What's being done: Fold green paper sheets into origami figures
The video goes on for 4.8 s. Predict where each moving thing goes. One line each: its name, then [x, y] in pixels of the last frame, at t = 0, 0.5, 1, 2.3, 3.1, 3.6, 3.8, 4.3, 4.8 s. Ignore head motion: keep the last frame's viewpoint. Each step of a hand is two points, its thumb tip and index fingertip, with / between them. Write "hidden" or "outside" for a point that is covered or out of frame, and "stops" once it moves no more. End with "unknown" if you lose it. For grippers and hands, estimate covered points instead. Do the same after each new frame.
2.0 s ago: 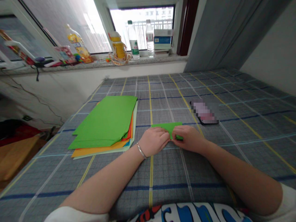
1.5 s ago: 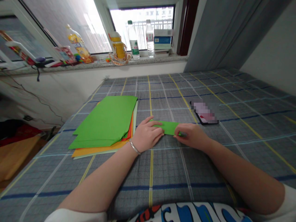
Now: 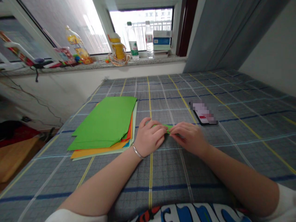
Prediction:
folded green paper sheet: [166, 128] [166, 127] [165, 127] [165, 124] [165, 110] [176, 130] [175, 131] stops
left hand: [164, 133]/[166, 133] [162, 134]/[163, 136] [155, 129]/[156, 131] [149, 119]/[150, 124] [153, 122]/[151, 119] [159, 140]/[163, 141] [162, 145]/[166, 139] [163, 142]/[163, 139] [161, 136]/[161, 134]
right hand: [172, 135]/[172, 136] [171, 136]/[169, 138] [176, 132]/[175, 132] [183, 124]/[183, 125] [182, 122]/[179, 117] [185, 116]/[180, 114] [187, 115]/[181, 114] [184, 118]/[181, 116] [185, 118]/[184, 118]

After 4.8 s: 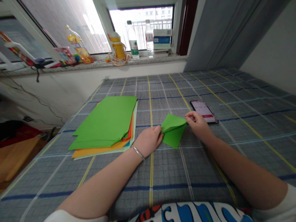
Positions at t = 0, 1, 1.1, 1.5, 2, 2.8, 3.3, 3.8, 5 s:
folded green paper sheet: [173, 129] [167, 122] [166, 122] [165, 122] [167, 126] [168, 125] [165, 124] stops
left hand: [162, 135]/[161, 133] [158, 127]/[158, 124] [158, 127]/[157, 124] [156, 125]/[155, 121] [158, 133]/[159, 127] [156, 137]/[157, 137] [160, 135]/[158, 136] [157, 138]/[158, 135] [161, 132]/[157, 123]
right hand: [186, 118]/[185, 118] [182, 141]/[165, 136] [183, 142]/[164, 136] [181, 140]/[165, 131] [173, 145]/[169, 143] [173, 129]/[178, 131] [172, 128]/[177, 131] [172, 128]/[178, 131] [175, 124]/[179, 127]

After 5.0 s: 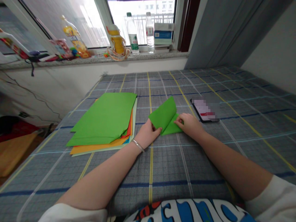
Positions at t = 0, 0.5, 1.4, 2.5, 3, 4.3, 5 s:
left hand: [161, 129]/[157, 120] [164, 129]/[168, 127] [163, 127]/[166, 124] [162, 134]/[166, 125] [160, 134]/[168, 125] [168, 129]/[167, 128] [159, 136]/[166, 127]
right hand: [175, 121]/[179, 124] [175, 120]/[178, 123] [174, 121]/[178, 123] [174, 127]/[179, 129] [173, 123]/[178, 125] [171, 127]/[172, 122] [170, 131]/[172, 123]

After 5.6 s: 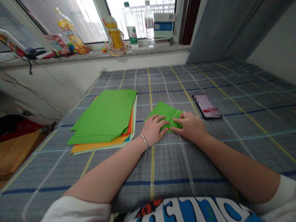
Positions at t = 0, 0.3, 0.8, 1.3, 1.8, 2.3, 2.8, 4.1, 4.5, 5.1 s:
folded green paper sheet: [167, 117] [167, 117] [169, 117] [169, 116] [170, 118] [171, 118] [169, 118] [167, 114] [164, 111] [167, 112]
left hand: [167, 128]/[169, 123] [169, 132]/[173, 123] [169, 131]/[173, 122] [175, 130]/[172, 122] [167, 132]/[172, 121] [164, 132]/[171, 123] [168, 135]/[170, 125] [163, 120]/[164, 122] [158, 118]/[159, 120] [162, 121]/[165, 122]
right hand: [171, 128]/[173, 120] [173, 129]/[174, 120] [180, 127]/[180, 119] [178, 126]/[176, 112] [192, 125]/[187, 107] [196, 125]/[187, 110] [191, 124]/[180, 118] [181, 125]/[182, 126] [184, 124]/[185, 124] [180, 124]/[181, 124]

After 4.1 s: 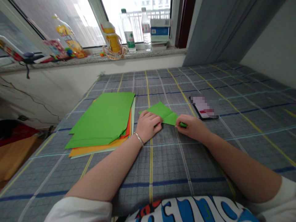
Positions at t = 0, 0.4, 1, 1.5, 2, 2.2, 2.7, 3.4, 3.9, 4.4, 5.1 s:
folded green paper sheet: [164, 115] [161, 113] [164, 114] [161, 114] [164, 114] [164, 114] [165, 113] [164, 115] [163, 114] [163, 106] [166, 114]
left hand: [161, 121]/[161, 123] [156, 119]/[157, 121] [159, 122]/[162, 123] [166, 127]/[165, 129] [156, 124]/[157, 125] [154, 123]/[154, 124] [152, 121]/[153, 121] [162, 124]/[162, 124] [161, 126]/[163, 120] [155, 116]/[158, 117] [157, 115]/[158, 111]
right hand: [177, 126]/[179, 127] [181, 124]/[182, 125] [176, 124]/[177, 125] [170, 129]/[171, 131] [180, 123]/[179, 125] [181, 123]/[180, 124] [183, 121]/[182, 122] [186, 123]/[183, 122] [184, 124]/[181, 124] [179, 128]/[183, 102] [178, 120]/[177, 113]

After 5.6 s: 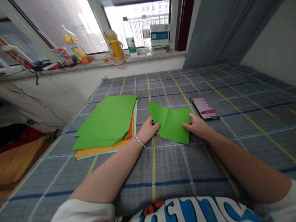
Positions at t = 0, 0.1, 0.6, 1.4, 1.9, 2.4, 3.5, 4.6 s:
left hand: [161, 124]/[160, 120] [161, 125]/[160, 117] [161, 124]/[157, 109] [164, 130]/[162, 116] [163, 132]/[164, 119] [160, 135]/[165, 124] [157, 124]/[159, 116] [161, 137]/[165, 119]
right hand: [182, 124]/[181, 116] [181, 125]/[182, 111] [182, 126]/[180, 112] [172, 136]/[165, 130] [171, 128]/[170, 116] [176, 128]/[172, 120] [187, 133]/[174, 126] [177, 128]/[186, 132]

